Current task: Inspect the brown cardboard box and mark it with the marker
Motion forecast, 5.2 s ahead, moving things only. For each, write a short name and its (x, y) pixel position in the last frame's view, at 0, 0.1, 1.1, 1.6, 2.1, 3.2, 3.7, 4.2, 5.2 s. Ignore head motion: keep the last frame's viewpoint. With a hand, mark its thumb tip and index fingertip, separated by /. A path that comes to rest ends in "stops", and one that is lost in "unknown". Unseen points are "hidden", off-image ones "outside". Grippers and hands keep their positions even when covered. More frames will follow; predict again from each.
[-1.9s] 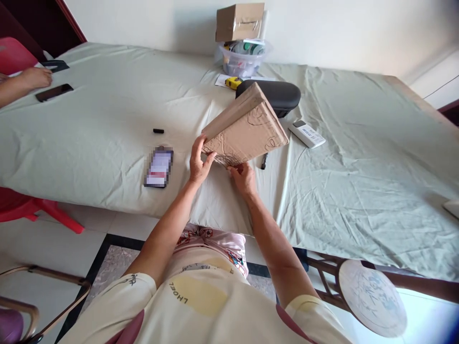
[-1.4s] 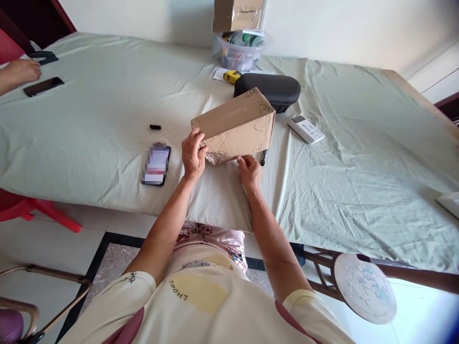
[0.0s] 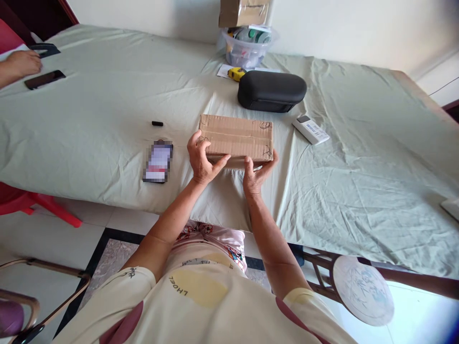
brown cardboard box with marker scribbles: (236, 140) (236, 139) (230, 132) (231, 130) (234, 131) (222, 128) (226, 122) (222, 121) (226, 114)
left hand: (229, 154)/(209, 144) (233, 157)/(210, 145) (201, 147)/(197, 140) (216, 151)/(195, 138) (225, 153)/(197, 133) (210, 142)/(206, 146) (225, 150)/(218, 155) (224, 147)/(214, 139) (229, 157)/(206, 133)
right hand: (247, 158)/(269, 144) (242, 158)/(270, 146) (250, 157)/(249, 152) (235, 162)/(247, 154) (237, 158)/(256, 146) (235, 157)/(238, 163) (228, 158)/(232, 166) (230, 161)/(232, 167) (226, 162)/(225, 165)

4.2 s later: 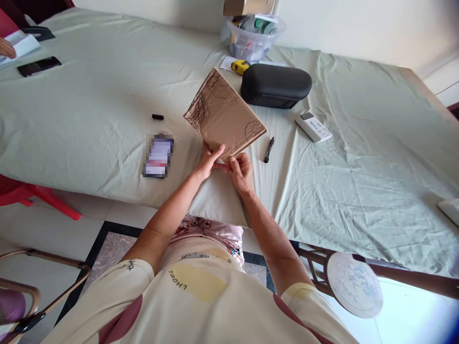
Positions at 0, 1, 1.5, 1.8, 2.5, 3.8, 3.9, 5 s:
brown cardboard box with marker scribbles: (224, 115) (230, 107) (237, 109) (227, 111) (239, 112) (205, 113) (201, 116) (235, 115)
left hand: (226, 142)/(216, 134) (231, 152)/(208, 127) (232, 151)/(213, 128) unknown
right hand: (232, 157)/(233, 162) (228, 158)/(226, 160) (228, 155)/(226, 160) (224, 156)/(223, 162) (225, 154)/(224, 166) (230, 114)/(237, 88) (217, 111)/(221, 88) (223, 154)/(242, 141)

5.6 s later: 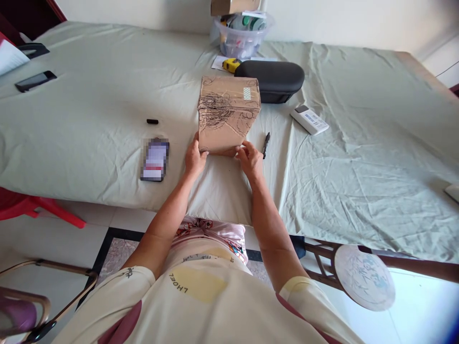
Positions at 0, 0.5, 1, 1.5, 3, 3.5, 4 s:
brown cardboard box with marker scribbles: (227, 114) (224, 112) (221, 113) (225, 110) (236, 118) (231, 116) (224, 121)
left hand: (208, 153)/(201, 136) (213, 148)/(189, 128) (218, 152)/(188, 127) (223, 153)/(193, 127) (227, 158)/(214, 127) (211, 140)/(196, 129) (211, 142)/(187, 125)
right hand: (235, 146)/(236, 143) (228, 149)/(230, 151) (228, 149)/(230, 152) (221, 150)/(227, 154) (259, 149)/(276, 122) (262, 143)/(268, 126) (249, 141)/(246, 140)

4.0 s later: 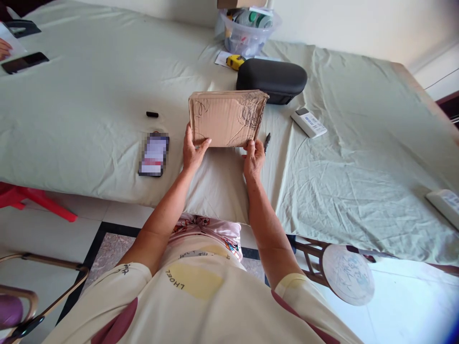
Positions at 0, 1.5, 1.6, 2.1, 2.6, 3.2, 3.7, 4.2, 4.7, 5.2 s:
left hand: (212, 139)/(188, 120) (210, 141)/(182, 121) (210, 140)/(183, 120) (209, 137)/(185, 120) (210, 137)/(185, 120) (211, 137)/(185, 120) (210, 137)/(185, 120) (212, 139)/(187, 122) (212, 140)/(188, 121) (223, 145)/(189, 123)
right hand: (250, 140)/(247, 139) (243, 141)/(245, 136) (247, 140)/(244, 136) (236, 143)/(249, 133) (234, 144)/(249, 132) (235, 142)/(249, 132) (234, 142)/(248, 131) (236, 142)/(249, 133) (236, 142)/(249, 133) (227, 145)/(257, 134)

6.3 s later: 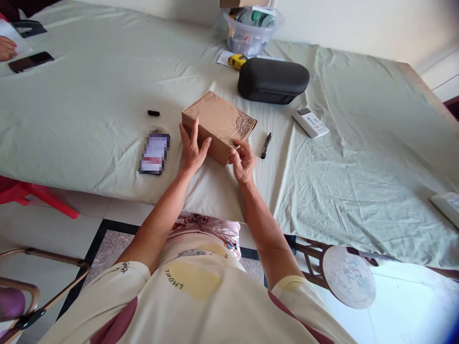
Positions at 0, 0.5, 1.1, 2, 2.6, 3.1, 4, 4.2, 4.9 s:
brown cardboard box with marker scribbles: (218, 125) (229, 122) (226, 121) (224, 118) (225, 116) stops
left hand: (212, 139)/(198, 119) (224, 151)/(221, 133) (211, 141)/(213, 129) (210, 139)/(202, 132) (217, 149)/(199, 130) (217, 149)/(199, 131) (200, 141)/(199, 126) (197, 137)/(197, 124) (194, 133)/(196, 131)
right hand: (231, 150)/(229, 141) (229, 147)/(223, 142) (253, 137)/(248, 136) (237, 152)/(236, 152) (224, 149)/(238, 149) (227, 149)/(240, 150) (235, 153)/(234, 153) (234, 153)/(232, 154) (233, 149)/(235, 153)

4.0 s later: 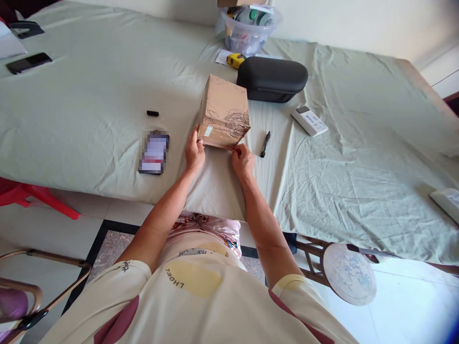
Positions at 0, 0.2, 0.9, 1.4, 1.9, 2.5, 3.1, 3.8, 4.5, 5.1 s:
left hand: (199, 140)/(197, 125) (196, 136)/(196, 123) (193, 133)/(195, 130) (193, 132)/(195, 132) (195, 133)/(193, 137) (191, 135)/(193, 134) (208, 141)/(207, 131) (207, 140)/(209, 130) (204, 144)/(206, 138) (205, 147)/(205, 146)
right hand: (234, 152)/(233, 152) (233, 152)/(231, 153) (232, 148)/(234, 152) (230, 149)/(233, 153) (231, 150)/(235, 155) (246, 139)/(247, 133) (243, 143)/(237, 142) (231, 146)/(233, 144) (232, 152)/(235, 152) (233, 153)/(235, 151)

